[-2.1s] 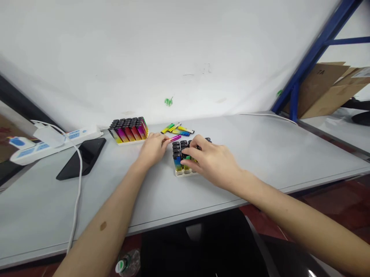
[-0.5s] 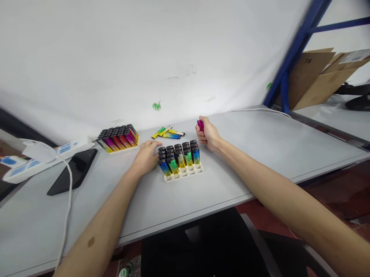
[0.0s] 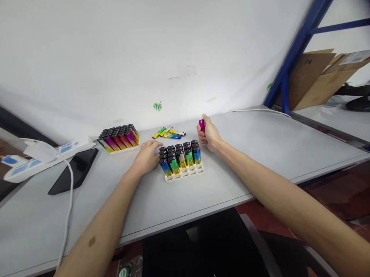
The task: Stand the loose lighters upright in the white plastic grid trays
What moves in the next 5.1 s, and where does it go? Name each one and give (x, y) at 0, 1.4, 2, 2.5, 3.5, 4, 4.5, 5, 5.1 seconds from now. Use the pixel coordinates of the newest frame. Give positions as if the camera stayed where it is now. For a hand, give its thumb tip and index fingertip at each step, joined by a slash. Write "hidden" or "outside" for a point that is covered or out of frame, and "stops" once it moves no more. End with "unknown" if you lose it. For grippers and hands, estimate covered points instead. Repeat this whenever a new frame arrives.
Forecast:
magenta and gold lighter: (202, 126) (185, 159) (183, 162) stops
silver and gold lighter: (177, 132) (177, 132) (177, 132) (173, 140) (179, 134) (204, 130) (203, 128) stops
left hand: (158, 154)/(162, 146) (171, 142)/(172, 129) (173, 142)/(173, 141) (171, 140)/(170, 141) (173, 135)/(175, 134) (170, 143)/(169, 142) (165, 142)/(166, 141) stops
right hand: (201, 116)/(201, 128) (184, 153)/(187, 149) (186, 166)/(185, 165) (192, 124)/(191, 129) (181, 135)/(182, 133) (198, 114)/(198, 122) (202, 112)/(197, 126) (198, 120)/(202, 131) (198, 119)/(201, 131)

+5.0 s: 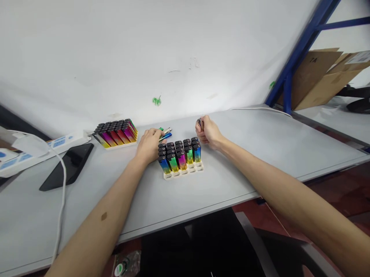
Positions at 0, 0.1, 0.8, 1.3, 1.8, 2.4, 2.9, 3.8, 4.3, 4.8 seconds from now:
silver and gold lighter: (201, 125) (201, 126) (202, 124) (197, 145) (191, 159) stops
blue and gold lighter: (165, 136) (165, 136) (165, 136) (165, 136) (165, 136) (169, 134) (192, 126) (203, 126) stops
left hand: (164, 140)/(165, 137) (164, 140)/(165, 137) (165, 140)/(165, 137) (166, 137)/(166, 140) (162, 139)/(165, 136) (168, 138)/(169, 134) (162, 136)/(162, 130) (158, 139)/(161, 135) stops
right hand: (199, 116)/(202, 128) (198, 115)/(202, 128) (200, 113)/(195, 123) (193, 142)/(198, 138) (191, 161)/(193, 153) (186, 125)/(187, 127) (192, 119)/(193, 123) (201, 113)/(197, 126) (203, 115)/(205, 128) (204, 116)/(205, 128)

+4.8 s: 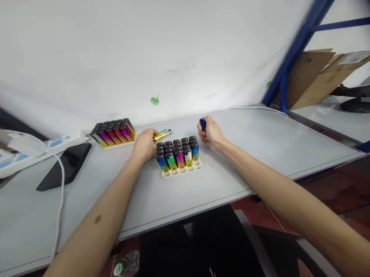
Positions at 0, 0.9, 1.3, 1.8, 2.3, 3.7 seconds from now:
blue and gold lighter: (203, 125) (198, 156) stops
silver and gold lighter: (162, 135) (164, 135) (166, 134) (171, 129) (185, 128) (203, 126)
left hand: (157, 141)/(159, 136) (159, 140)/(162, 135) (161, 138)/(163, 134) (166, 135)/(166, 131) (162, 134)/(162, 129) (159, 139)/(159, 135)
right hand: (202, 115)/(203, 127) (199, 156)/(198, 151) (202, 154)/(203, 155) (190, 124)/(187, 126) (188, 120)/(190, 126) (200, 118)/(203, 128)

